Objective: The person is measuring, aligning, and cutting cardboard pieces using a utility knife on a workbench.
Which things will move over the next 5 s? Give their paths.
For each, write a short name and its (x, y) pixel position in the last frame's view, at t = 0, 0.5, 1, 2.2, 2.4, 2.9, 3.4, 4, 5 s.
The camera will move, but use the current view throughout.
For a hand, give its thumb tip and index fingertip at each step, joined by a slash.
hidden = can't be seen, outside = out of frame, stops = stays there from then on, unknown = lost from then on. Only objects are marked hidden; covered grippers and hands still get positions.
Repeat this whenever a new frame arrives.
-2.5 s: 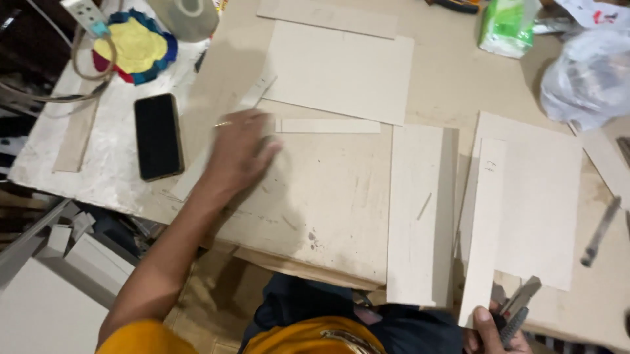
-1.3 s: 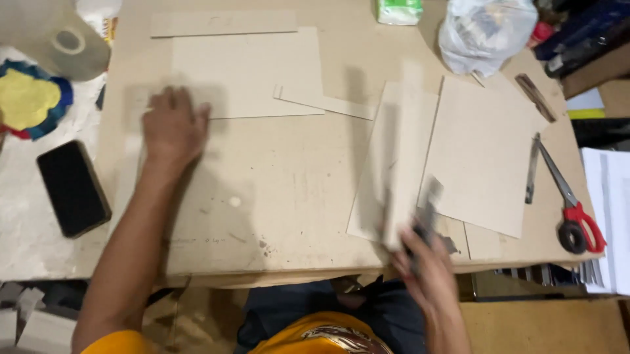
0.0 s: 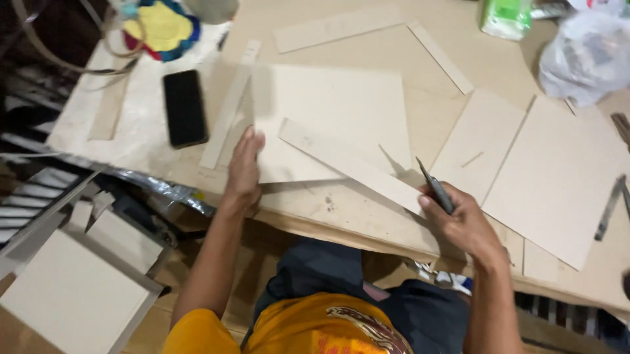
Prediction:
grey utility knife: (436, 189) (508, 146) (512, 164) (482, 88) (482, 96) (512, 106) (469, 93) (441, 62) (435, 67)
large cardboard sheet with a pen mark: (330, 123) (344, 131) (357, 160) (384, 152) (387, 159) (387, 152) (380, 145) (369, 130) (367, 127)
long labelled cardboard strip: (352, 167) (387, 159) (463, 186) hidden hidden hidden hidden hidden hidden
left hand: (258, 139)/(262, 125) (275, 147)/(274, 137) (272, 154)/(270, 138) (337, 178)/(349, 143) (338, 182)/(349, 145) (338, 183)/(345, 156) (337, 176)/(342, 151) (331, 169)/(332, 142) (319, 169)/(325, 148)
right hand: (421, 207)/(418, 203) (484, 159)/(483, 163) (477, 183)/(478, 183) (457, 125)/(446, 86) (467, 125)/(447, 112) (475, 143)/(474, 119) (472, 114)/(453, 117) (441, 86)/(413, 79) (442, 87)/(439, 71)

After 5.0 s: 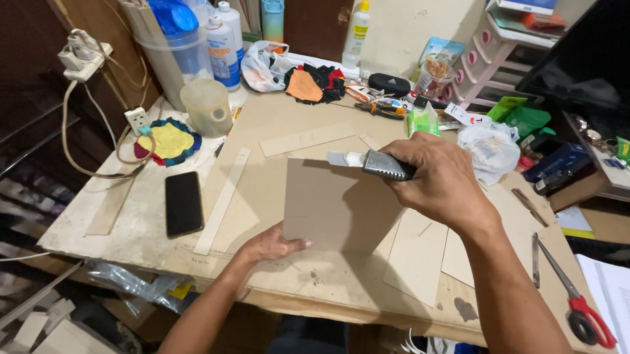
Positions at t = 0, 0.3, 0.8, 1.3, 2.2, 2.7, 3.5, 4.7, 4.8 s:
grey utility knife: (378, 163) (371, 166) (367, 169) (365, 166) (478, 270) (481, 286) (461, 287) (479, 314) (476, 314)
large cardboard sheet with a pen mark: (340, 205) (335, 205) (334, 202) (331, 200) (357, 232) (359, 236) (356, 238) (392, 249) (392, 250)
left hand: (302, 246)/(305, 228) (307, 246)/(312, 228) (310, 243)/(308, 222) (309, 236)/(312, 222) (277, 233)/(268, 220) (287, 227)/(274, 215) (291, 228)/(278, 214) (325, 255)/(320, 239) (325, 257)/(320, 241)
right hand: (385, 174)/(381, 165) (380, 181)/(377, 171) (384, 169)/(362, 157) (387, 164)/(368, 165) (441, 263)/(445, 261) (455, 278)/(447, 273) (441, 284)/(437, 278) (453, 296)/(462, 295) (452, 296)/(462, 296)

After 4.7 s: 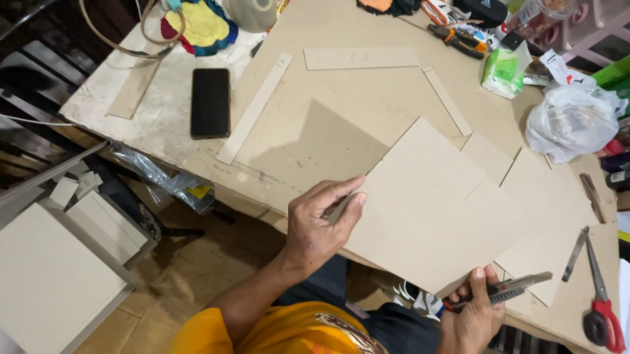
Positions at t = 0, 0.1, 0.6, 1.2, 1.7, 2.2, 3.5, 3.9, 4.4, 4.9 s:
grey utility knife: (500, 292) (497, 291) (502, 289) (519, 296) (513, 298) (503, 296) (475, 222) (442, 212) (424, 211) (479, 158)
large cardboard sheet with a pen mark: (433, 206) (433, 207) (435, 206) (386, 203) (395, 207) (390, 202) (298, 196) (313, 174) (313, 180) (307, 198)
left hand: (362, 197)/(363, 178) (363, 199)/(362, 179) (359, 198)/(358, 179) (301, 173)/(292, 159) (310, 174)/(300, 158) (308, 173)/(297, 157) (221, 178)/(216, 164) (226, 175)/(218, 163) (228, 177)/(224, 162) (220, 182)/(214, 166)
right hand: (478, 268)/(488, 270) (477, 268)/(487, 269) (479, 269)/(491, 268) (472, 282)/(486, 269) (471, 282)/(482, 269) (470, 276)/(471, 269) (444, 215)/(440, 225) (416, 210)/(407, 209) (405, 212)/(399, 211) (452, 156)/(452, 166)

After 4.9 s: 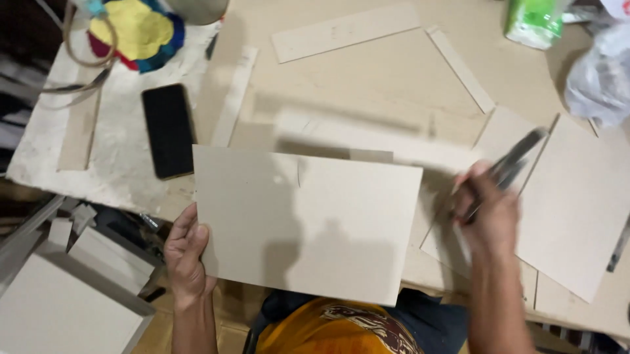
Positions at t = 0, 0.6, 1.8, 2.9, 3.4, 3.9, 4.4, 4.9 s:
grey utility knife: (508, 167) (497, 233) hidden outside (579, 238) outside (538, 263) (485, 215)
large cardboard sheet with a pen mark: (305, 222) (381, 205) (488, 258) (524, 248) (433, 240) (440, 221) (424, 221) (410, 214)
long labelled cardboard strip: (374, 140) (378, 23) stops
long narrow cardboard strip: (230, 110) (230, 110) (305, 128) (351, 87) (349, 135) (395, 132) hidden hidden
left hand: (203, 230)/(195, 207) (271, 201)/(269, 185) (287, 159)/(297, 133) (340, 184)/(359, 144) (342, 194)/(382, 163) (368, 222)/(379, 186) (348, 222)/(332, 223) (350, 227)/(356, 214)
right hand: (471, 165)/(473, 178) (461, 235)/(483, 249) (593, 289)/(589, 280) outside (574, 237)/(535, 218) (589, 222)/(566, 181) (480, 286)/(461, 218) (480, 222)/(435, 205)

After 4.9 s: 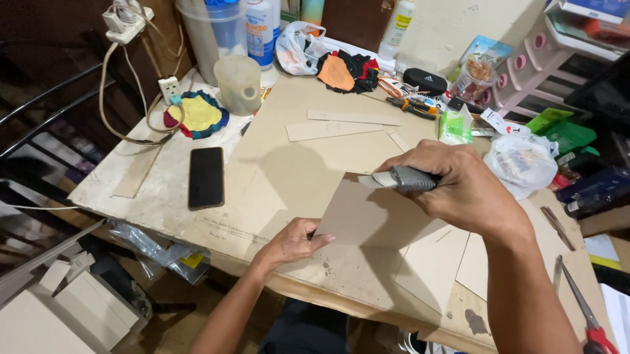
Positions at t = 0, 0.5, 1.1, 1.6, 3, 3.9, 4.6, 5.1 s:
grey utility knife: (404, 180) (416, 188) (394, 192) (389, 188) (389, 197) (447, 265) (430, 300) (459, 316)
large cardboard sheet with a pen mark: (374, 211) (374, 212) (369, 214) (363, 215) (360, 230) (381, 281) (409, 332) (415, 350)
long narrow cardboard strip: hidden hidden hidden hidden hidden (373, 260) (388, 277) (401, 263)
left hand: (335, 239)/(340, 237) (335, 239)/(335, 241) (332, 241)/(327, 245) (328, 239)/(305, 242) (327, 247)/(330, 241) (327, 261)/(348, 250) (356, 282)/(362, 257) (356, 283)/(370, 278)
right hand: (403, 187)/(379, 175) (417, 192)/(396, 167) (411, 186)/(385, 175) (406, 192)/(381, 178) (394, 212)/(371, 195) (448, 295)/(429, 287) (447, 337)/(414, 303) (469, 340)/(463, 316)

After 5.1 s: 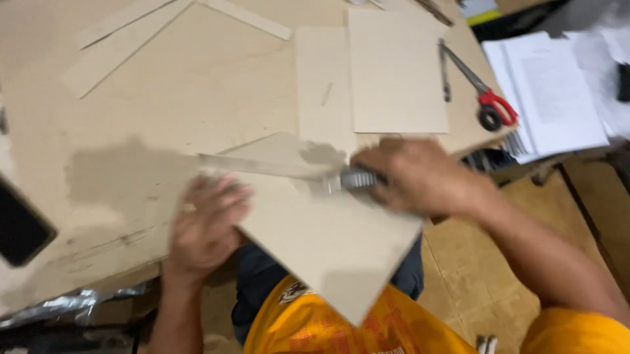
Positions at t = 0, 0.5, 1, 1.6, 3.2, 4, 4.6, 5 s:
grey utility knife: (352, 180) (367, 108) (346, 78) (484, 89) hidden (422, 127) (417, 85) (417, 85)
large cardboard sheet with a pen mark: (330, 236) (100, 161) (110, 168) stops
long narrow cardboard strip: (271, 168) (336, 170) (314, 132) (310, 125) stops
large plain cardboard sheet: (398, 71) (398, 71) (398, 71) (417, 66) hidden (410, 101) (419, 98) (419, 98)
wide plain cardboard strip: hidden hidden hidden (422, 148) (389, 80) (225, 146) (333, 97) (385, 124)
left hand: (238, 221)/(250, 206) (49, 197)/(50, 243) (335, 204)/(323, 155) (347, 197)/(323, 149) (382, 102)/(365, 43) (216, 174)/(215, 157) (297, 132)/(299, 118) (288, 40)/(276, 35)
right hand: (369, 197)/(357, 176) (381, 118)/(385, 111) (361, 98)/(354, 73) (448, 99)/(470, 100) unknown

